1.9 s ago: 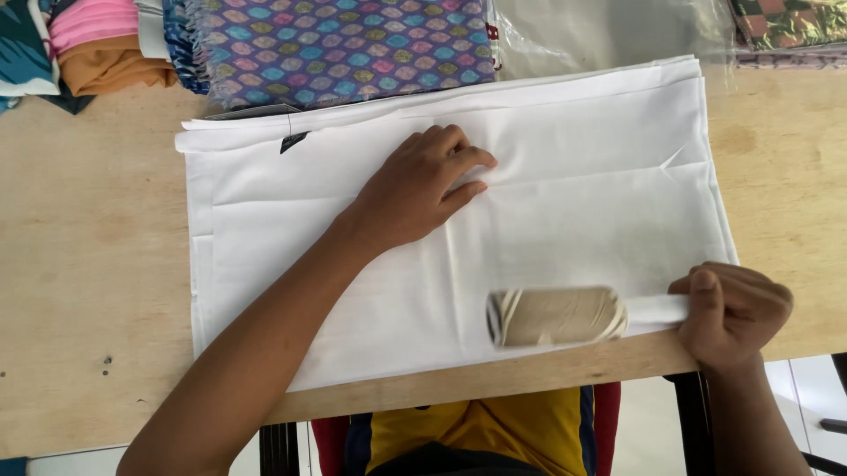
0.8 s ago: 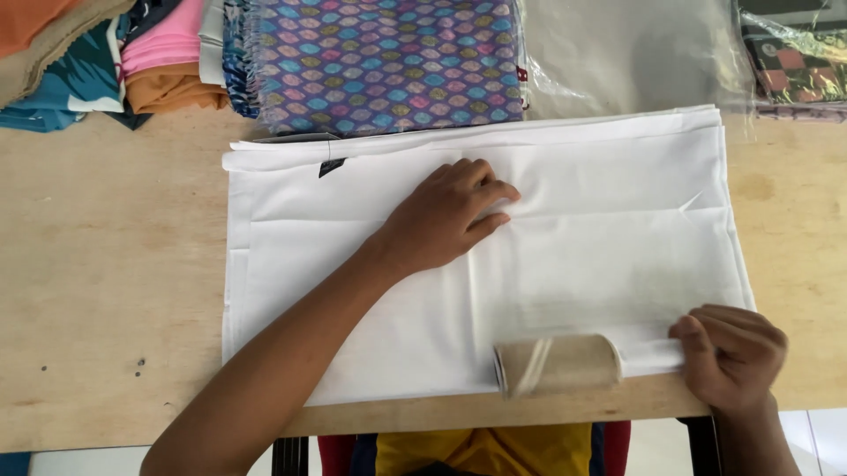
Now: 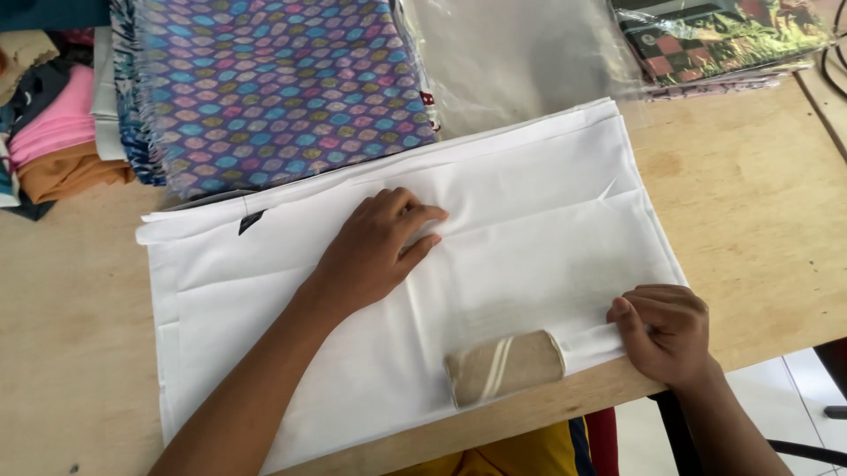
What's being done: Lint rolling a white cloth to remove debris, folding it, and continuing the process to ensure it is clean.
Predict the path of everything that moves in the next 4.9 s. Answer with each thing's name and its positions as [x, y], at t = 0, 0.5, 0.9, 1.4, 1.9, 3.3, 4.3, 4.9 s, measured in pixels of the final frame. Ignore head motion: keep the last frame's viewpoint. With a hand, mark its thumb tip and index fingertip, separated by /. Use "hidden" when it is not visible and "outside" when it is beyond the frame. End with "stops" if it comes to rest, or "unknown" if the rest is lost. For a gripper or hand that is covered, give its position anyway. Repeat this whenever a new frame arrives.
lint roller: [532, 360] [525, 330] [546, 384] [541, 353] [544, 362] [531, 355] [550, 383] [544, 395]
right hand: [620, 298]/[619, 330] [607, 290]/[616, 319] [623, 291]/[636, 342] [640, 282]/[643, 337] [639, 284]/[642, 337] [619, 301]/[637, 341] [632, 291]/[634, 339] [611, 301]/[633, 347]

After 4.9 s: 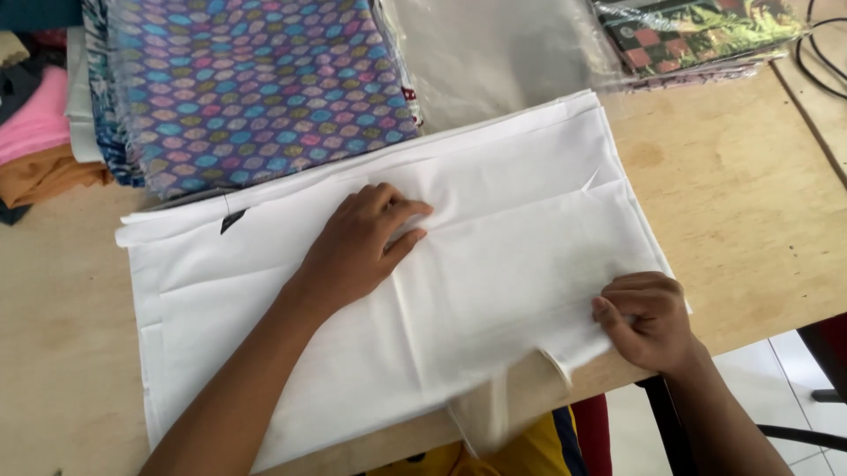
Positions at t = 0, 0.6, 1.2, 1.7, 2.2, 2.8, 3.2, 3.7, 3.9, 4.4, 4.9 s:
lint roller: [532, 386] [535, 326] [556, 343] [741, 302] [640, 367] [538, 438] outside [599, 370] [516, 343] [469, 401] [466, 351]
left hand: [421, 233]/[428, 212] [423, 237]/[431, 212] [408, 246]/[421, 207] [556, 262]/[570, 251] [625, 234]/[639, 225] [601, 218]/[613, 217] [612, 230]/[613, 216] [493, 223]/[527, 198] [402, 233]/[383, 240] [386, 234]/[371, 240] [386, 231]/[371, 239]
right hand: [595, 290]/[618, 335] [654, 307]/[622, 336] [610, 418]/[575, 413] [732, 409]/[705, 375] [691, 441]/[694, 419] outside/[593, 432] outside/[595, 474] [688, 371]/[670, 374] [612, 320]/[587, 326] [536, 322]/[533, 338] [544, 308]/[547, 330]

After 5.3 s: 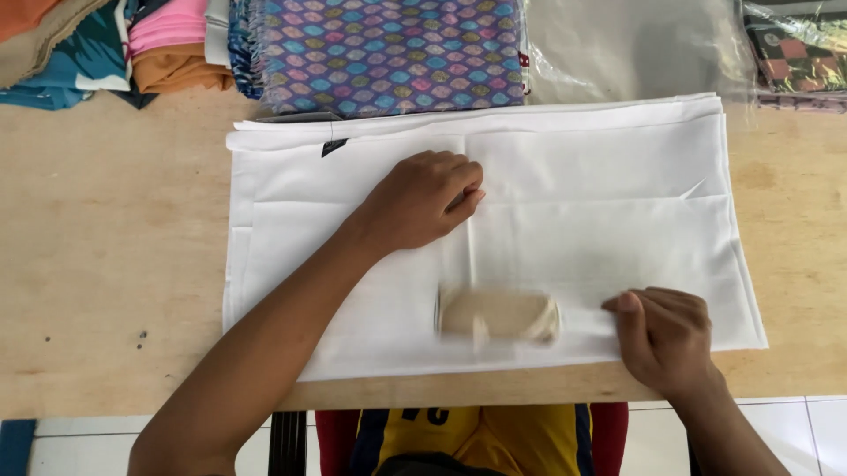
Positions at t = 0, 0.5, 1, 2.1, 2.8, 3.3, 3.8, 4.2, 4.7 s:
white cloth: [483, 241] [483, 241] [483, 241] [483, 241] [470, 242] [471, 260] [357, 265] [374, 252] [371, 237]
lint roller: [524, 317] [518, 296] [503, 315] [467, 36] stops
left hand: [475, 193]/[460, 197] [478, 191]/[461, 199] [474, 187]/[456, 195] [573, 166]/[583, 158] [682, 140]/[695, 153] unknown
right hand: [624, 301]/[609, 322] [615, 294]/[626, 341] [593, 306]/[617, 344] [716, 222]/[756, 178] [738, 326]/[758, 310] [665, 354]/[680, 351] [357, 390]/[341, 384] [267, 393]/[246, 392] [261, 376]/[230, 346]

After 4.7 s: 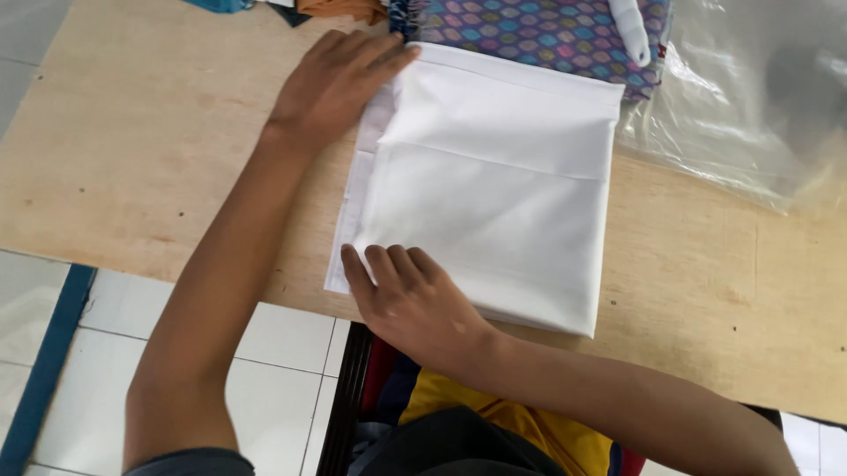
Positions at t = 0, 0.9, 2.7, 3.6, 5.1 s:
white cloth: [483, 188] [494, 184] [790, 163] [639, 260] [620, 259]
left hand: [367, 72]/[410, 52] [385, 283]/[404, 270] [627, 174]/[706, 170] [519, 293]/[531, 269] [555, 177]/[524, 159]
right hand: [381, 283]/[358, 251] [591, 326]/[576, 302] outside [773, 335]/[757, 293] [769, 161]/[763, 135]

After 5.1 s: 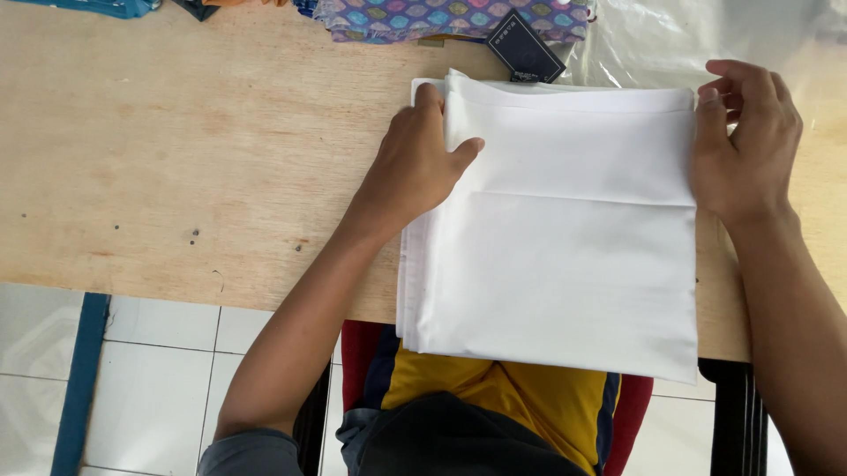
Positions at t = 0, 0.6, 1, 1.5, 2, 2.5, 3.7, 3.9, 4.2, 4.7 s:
white cloth: [553, 225] [553, 228] [560, 226] [558, 232] [566, 235] [564, 230] [548, 225] [539, 221] [522, 172] [515, 154]
left hand: [479, 145]/[443, 129] [489, 133]/[454, 114] [500, 136]/[462, 96] [493, 131]/[450, 116] [494, 110]/[453, 79] [453, 135]/[429, 85] [492, 130]/[481, 94] [492, 99]/[484, 82] [484, 91]/[487, 69] [477, 87]/[488, 60]
right hand: [717, 96]/[709, 68] [715, 100]/[704, 73] [721, 99]/[710, 71] [719, 93]/[717, 70] [721, 91]/[715, 70] [725, 96]/[713, 69] [620, 118]/[608, 94] [566, 67]/[566, 48] [559, 55]/[554, 44] [574, 48]/[564, 46]

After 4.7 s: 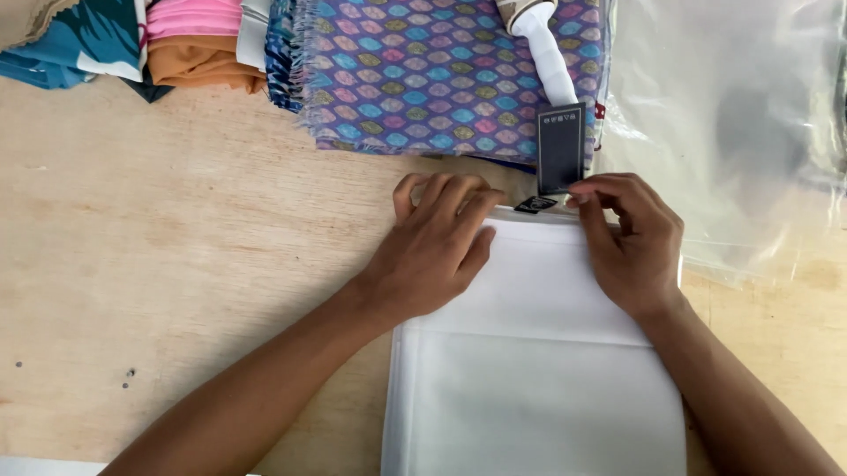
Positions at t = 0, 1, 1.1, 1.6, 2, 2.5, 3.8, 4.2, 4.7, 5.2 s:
white cloth: [540, 350] [528, 382] [531, 384] [530, 373] [538, 367] [544, 372] [548, 320] stops
lint roller: [537, 33] hidden hidden [695, 280] [654, 198] [612, 233] [631, 187] [513, 340] [496, 446] [516, 422]
left hand: [485, 228]/[498, 202] [483, 247]/[502, 220] [488, 254]/[501, 230] [479, 240]/[466, 200] [475, 227]/[454, 202] [468, 231]/[455, 229] [457, 199]/[461, 178] [453, 197]/[460, 168] stops
right hand: [589, 193]/[578, 190] [600, 70]/[607, 91] [624, 96]/[626, 119] [693, 288]/[733, 290] [676, 239]/[675, 221] [651, 263]/[649, 220] [673, 217]/[677, 173] [573, 340]/[579, 339] [554, 427]/[566, 391] [598, 391]/[584, 372]

